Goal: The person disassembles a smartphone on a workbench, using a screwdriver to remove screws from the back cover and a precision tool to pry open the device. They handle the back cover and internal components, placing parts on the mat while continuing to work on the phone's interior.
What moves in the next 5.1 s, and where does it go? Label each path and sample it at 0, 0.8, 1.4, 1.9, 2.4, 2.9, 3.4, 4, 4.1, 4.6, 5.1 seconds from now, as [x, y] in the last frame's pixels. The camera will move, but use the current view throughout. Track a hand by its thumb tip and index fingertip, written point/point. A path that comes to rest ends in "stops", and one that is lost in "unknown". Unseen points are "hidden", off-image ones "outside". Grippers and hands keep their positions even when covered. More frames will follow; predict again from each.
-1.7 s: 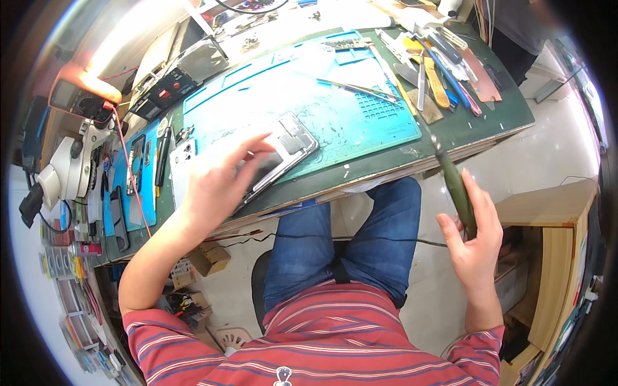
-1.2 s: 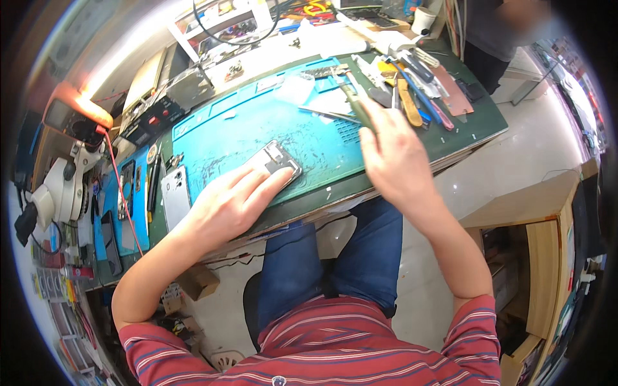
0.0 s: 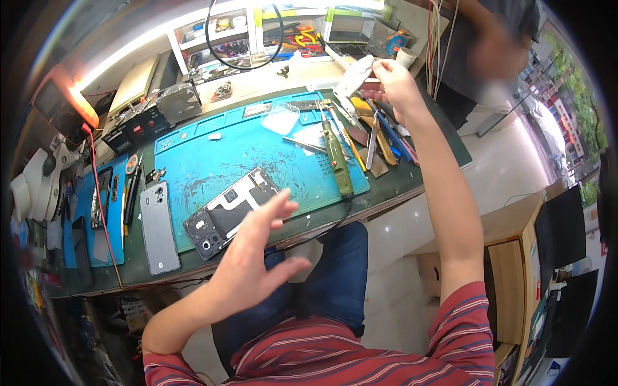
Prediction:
green rotary tool with metal bit: [336, 160] [336, 160] [336, 160] [355, 148] [367, 207] [241, 275] [238, 268] [237, 280] [238, 281] [237, 285] [235, 286]
gray phone back cover: [159, 229] [159, 229] [159, 229] [169, 222] [158, 273] [161, 286] stops
small white cloth: [353, 76] [289, 275] [325, 291] hidden hidden hidden hidden hidden hidden hidden hidden
left hand: [303, 264]/[287, 192] [291, 250]/[271, 175] [278, 279]/[227, 219] [178, 233]/[135, 196] [153, 282]/[155, 263] [154, 295]/[152, 263] [152, 292]/[153, 260] stops
right hand: [372, 63]/[366, 66] [311, 275]/[288, 264] [347, 281]/[330, 278] [348, 144]/[363, 116] [365, 206]/[350, 177] [268, 287]/[229, 268] [265, 280]/[225, 261] [263, 293]/[225, 273] [263, 294]/[225, 275] [260, 298]/[224, 278] [259, 299]/[224, 281]

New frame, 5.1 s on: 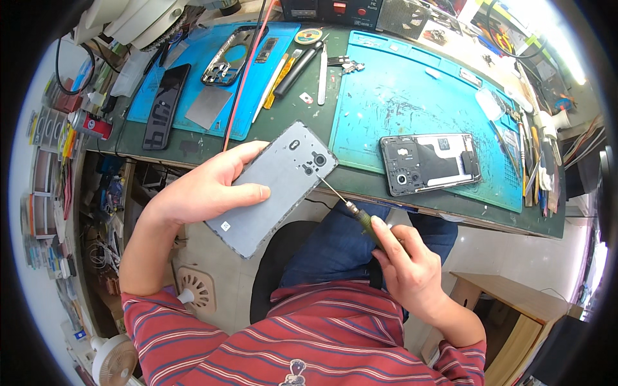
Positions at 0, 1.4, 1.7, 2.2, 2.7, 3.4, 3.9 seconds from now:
green rotary tool with metal bit: [373, 231] [360, 254] [367, 235] [366, 234] [359, 243] [359, 250] [355, 253]
gray phone back cover: [271, 189] [278, 183] [277, 182] [279, 182] [282, 180] stops
left hand: [273, 195]/[284, 153] [282, 188]/[289, 151] [281, 185]/[288, 150] [282, 177]/[290, 152] [287, 175]/[292, 148] [290, 174]/[294, 146] [293, 174]/[296, 146]
right hand: [380, 254]/[371, 221] [371, 268]/[355, 243] [376, 259]/[368, 227] [375, 257]/[366, 226] [369, 262]/[359, 235] [371, 268]/[355, 241] [368, 272]/[354, 246]

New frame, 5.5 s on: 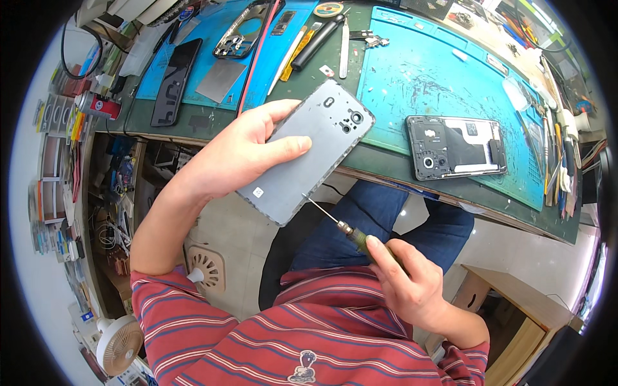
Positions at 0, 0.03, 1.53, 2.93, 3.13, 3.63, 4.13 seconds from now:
green rotary tool with metal bit: [372, 247] [372, 247] [366, 249] [375, 242] [372, 243] [370, 248] [406, 240]
gray phone back cover: [305, 152] [305, 153] [307, 150] [308, 147] [308, 146] [308, 147] [330, 127]
left hand: [315, 145]/[320, 117] [315, 145]/[320, 117] [318, 142]/[320, 113] [319, 138]/[321, 108] [319, 137]/[322, 108] [320, 136]/[322, 108] [325, 118]/[323, 73]
right hand: [381, 265]/[367, 241] [381, 265]/[367, 241] [378, 266]/[362, 241] [385, 261]/[371, 234] [383, 262]/[367, 237] [383, 268]/[366, 242] [390, 261]/[403, 225]

